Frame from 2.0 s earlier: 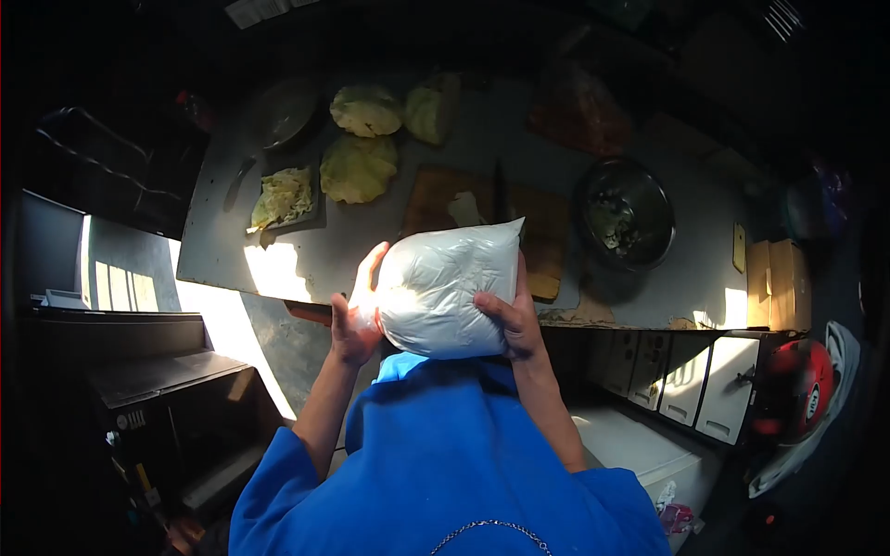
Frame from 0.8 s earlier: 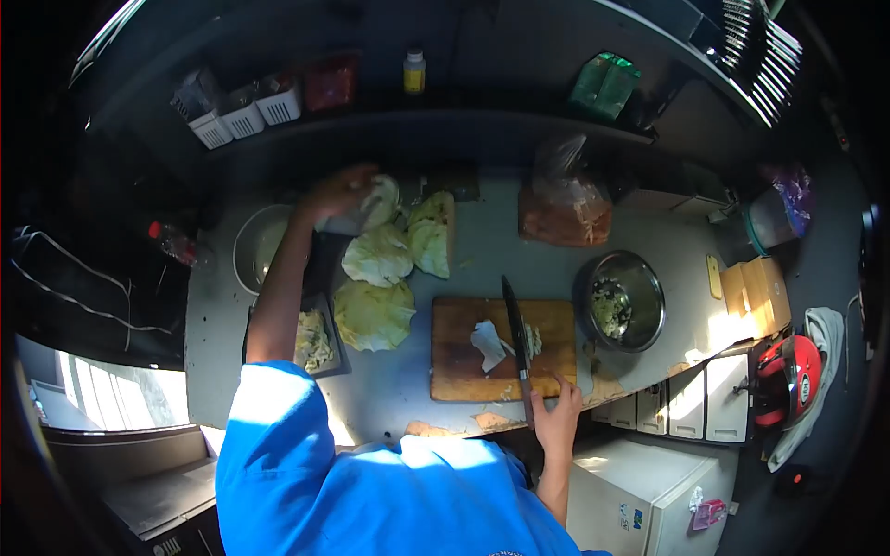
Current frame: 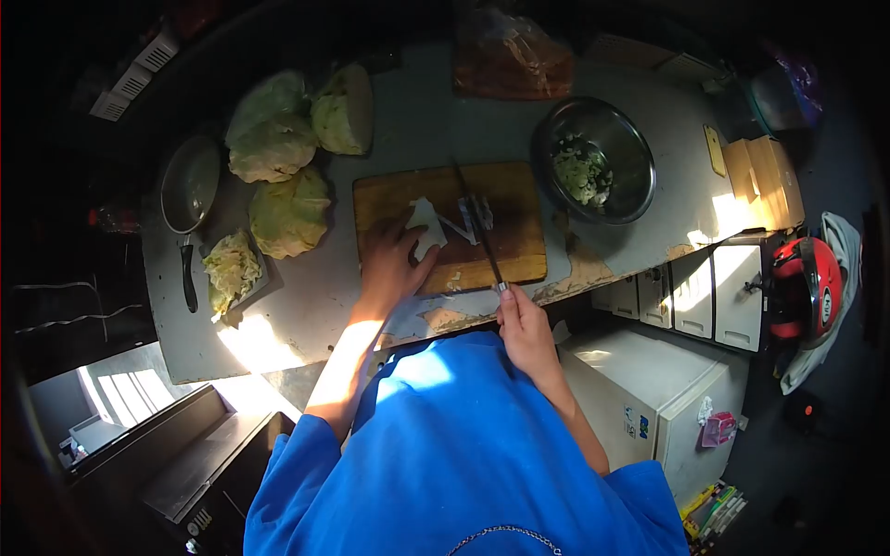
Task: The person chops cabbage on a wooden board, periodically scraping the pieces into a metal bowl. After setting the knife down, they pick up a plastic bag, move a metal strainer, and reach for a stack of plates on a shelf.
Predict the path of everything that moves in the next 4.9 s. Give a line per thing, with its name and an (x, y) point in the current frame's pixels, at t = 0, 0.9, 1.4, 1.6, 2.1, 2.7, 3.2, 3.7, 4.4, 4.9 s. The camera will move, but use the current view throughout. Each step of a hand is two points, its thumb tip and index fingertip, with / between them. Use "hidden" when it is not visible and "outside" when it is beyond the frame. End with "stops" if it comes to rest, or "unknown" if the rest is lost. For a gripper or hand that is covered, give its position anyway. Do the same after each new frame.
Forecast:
kitchen knife: (481, 236) (438, 250) (443, 260) (442, 253) (451, 258) (428, 247) (431, 252) (427, 245) (421, 260) (427, 249)
left hand: (431, 248)/(422, 226) (428, 248)/(420, 214) (426, 252)/(417, 217) (425, 253)/(410, 218) (423, 248)/(409, 214) (421, 252)/(414, 223) (419, 256)/(415, 224) (417, 260)/(408, 229) (411, 256)/(400, 225) (413, 249)/(403, 218)
right hand: (504, 291)/(497, 290) (454, 316)/(457, 317) (458, 308)/(460, 312) (463, 307)/(463, 313) (471, 310)/(472, 311) (454, 306)/(455, 307) (451, 301)/(453, 304) (449, 294)/(452, 300) (448, 308)/(452, 313) (453, 306)/(455, 309)

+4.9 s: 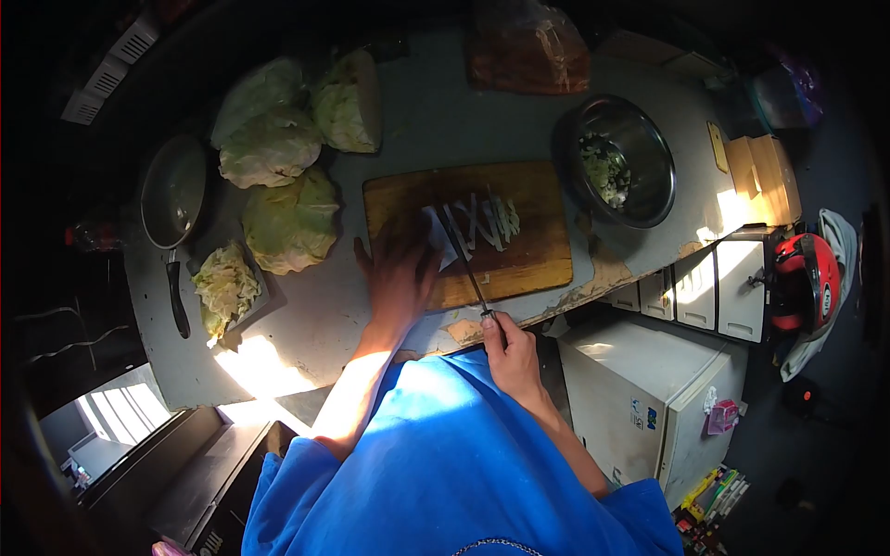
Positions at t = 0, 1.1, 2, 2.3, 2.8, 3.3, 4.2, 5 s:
kitchen knife: (466, 264) (468, 254) (453, 255) (452, 270) (452, 267) (452, 270) (456, 275) (460, 283)
white cabbage piece: (439, 239) (435, 245) (432, 251) (434, 250) (439, 252) stops
left hand: (437, 259)/(425, 224) (432, 261)/(421, 234) (429, 266)/(421, 242) (431, 261)/(422, 238) (433, 265)/(426, 240) stops
right hand: (486, 320)/(485, 323) (489, 315)/(488, 318) (473, 307)/(474, 310) (475, 323)/(479, 331) (472, 320)/(474, 328) (469, 319)/(473, 325) (474, 329)/(477, 336) (478, 328)/(482, 336)

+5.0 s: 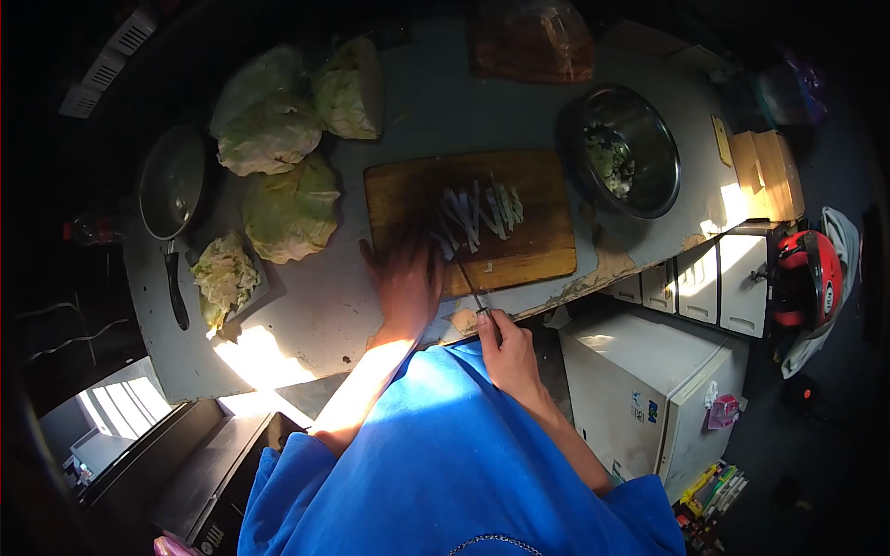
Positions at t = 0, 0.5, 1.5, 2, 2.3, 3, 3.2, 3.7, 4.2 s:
kitchen knife: (463, 271) (453, 247) (527, 248) (556, 248) (523, 254) (516, 248) (502, 224) (498, 184) (472, 210)
white cabbage piece: (444, 245) (452, 233) (466, 219) (491, 227) (490, 240) (488, 219) (477, 213) (463, 234) (446, 223)
left hand: (434, 257)/(425, 234) (427, 266)/(416, 254) (476, 245)/(439, 206) (480, 243)/(490, 199) (487, 260)/(494, 210) (486, 236)/(483, 204) (476, 228)/(471, 199) (452, 252)/(446, 226) (442, 237)/(439, 209)
right hand: (481, 318)/(485, 325) (481, 303)/(480, 306) (533, 312)/(527, 324) (557, 312)/(544, 329) (532, 324)/(525, 336) (526, 315)/(517, 328) (516, 291)/(510, 304) (519, 246)/(517, 252) (498, 277)/(493, 286)

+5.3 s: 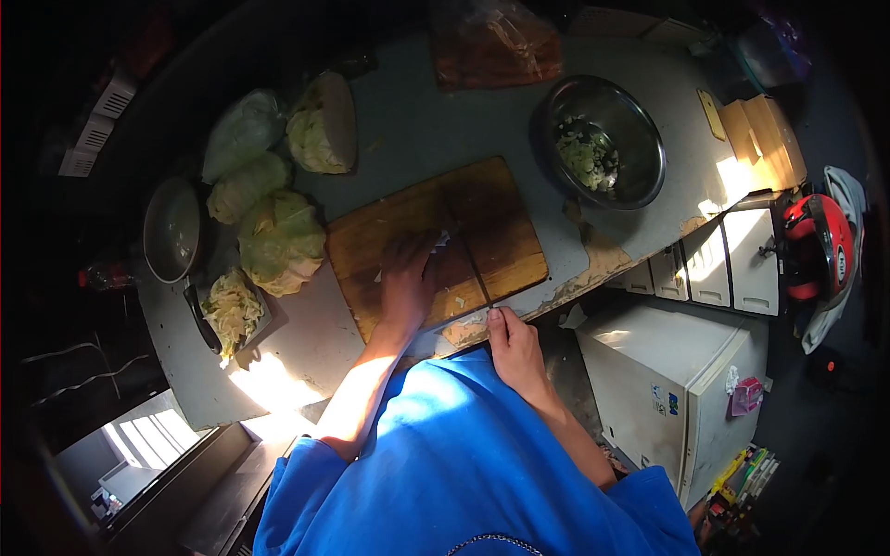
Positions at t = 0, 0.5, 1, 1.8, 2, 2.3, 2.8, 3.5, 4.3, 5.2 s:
kitchen knife: (469, 253) (456, 261) (455, 265) (455, 262) (449, 263) (453, 256) (450, 261) (448, 270) (449, 274) (455, 269)
white cabbage piece: (438, 243) (434, 247) (432, 252) (433, 254) (432, 254) (432, 255) (432, 255) (430, 258) (428, 262) (422, 263)
left hand: (431, 259)/(437, 235) (428, 264)/(431, 236) (423, 267)/(429, 240) (418, 272)/(427, 244) (416, 273)/(427, 245) (414, 273)/(426, 244) (415, 272)/(427, 244) (413, 275)/(423, 249) (413, 277)/(423, 249) (432, 275)/(413, 241)
right hand: (492, 311)/(492, 321) (485, 316)/(485, 324) (481, 316)/(484, 327) (482, 320)/(482, 332) (477, 317)/(480, 328) (480, 318)/(481, 329) (478, 318)/(480, 330) (476, 318)/(482, 327) (476, 328)/(481, 340) (487, 327)/(490, 345)

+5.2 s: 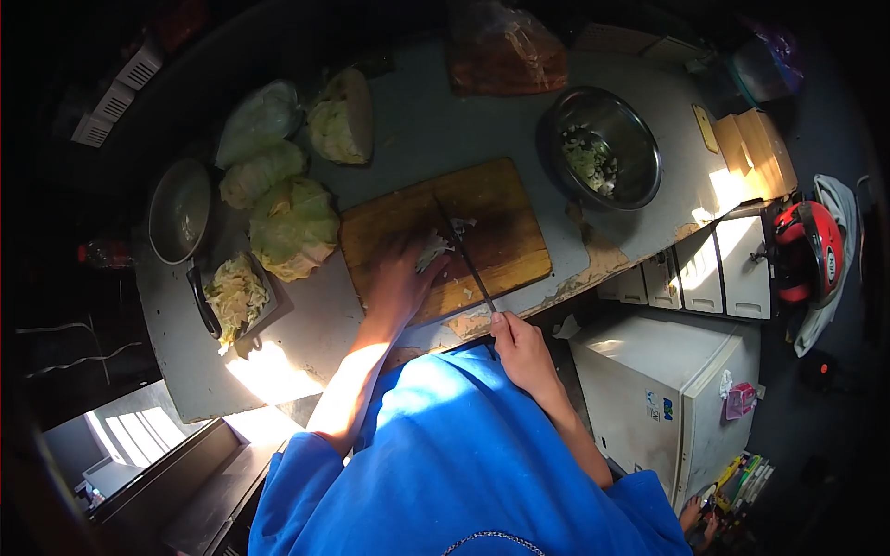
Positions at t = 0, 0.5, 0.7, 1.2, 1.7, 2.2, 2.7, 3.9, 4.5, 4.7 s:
kitchen knife: (466, 259) (461, 266) (463, 262) (462, 263) (456, 270) (457, 259) (451, 267) (450, 272) (453, 252) (444, 259)
left hand: (443, 264)/(427, 231) (433, 259)/(426, 238) (443, 260)/(431, 232) (441, 259)/(433, 239) (433, 257)/(431, 239) (429, 267)/(433, 246) (424, 267)/(429, 248) (428, 270)/(429, 253) (425, 268)/(420, 248) (424, 271)/(418, 250)
right hand: (496, 314)/(498, 334) (489, 317)/(492, 333) (491, 314)/(494, 330) (493, 316)/(495, 333) (480, 315)/(489, 325) (488, 310)/(493, 323) (477, 314)/(481, 329) (473, 314)/(481, 326) (483, 309)/(483, 323) (477, 314)/(479, 327)

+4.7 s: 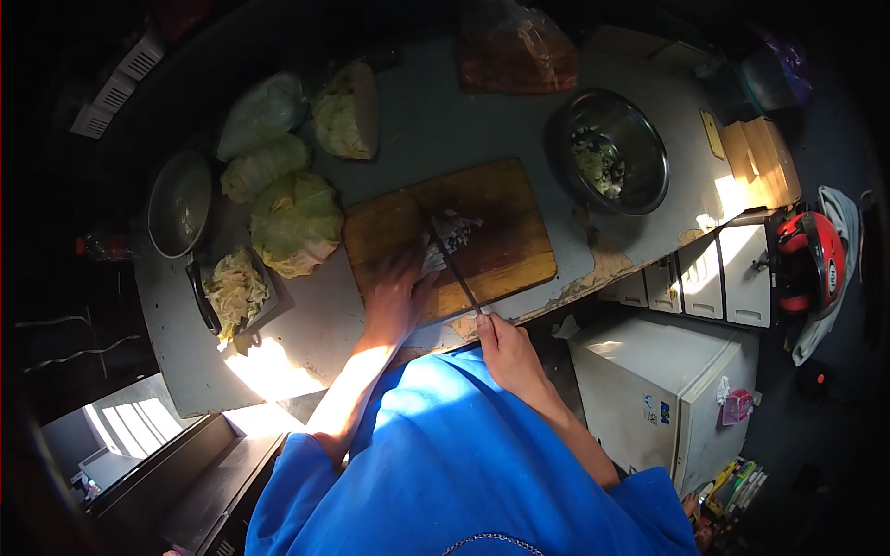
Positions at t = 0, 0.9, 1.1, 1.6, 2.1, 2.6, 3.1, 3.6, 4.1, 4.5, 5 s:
left hand: (429, 271)/(423, 250) (429, 271)/(428, 255) (423, 282)/(429, 252) (413, 290)/(428, 259) (422, 274)/(427, 251) (413, 282)/(422, 259) (422, 264)/(418, 245) (413, 268)/(407, 231) (419, 267)/(409, 232) (417, 275)/(403, 238) (422, 265)/(412, 229)

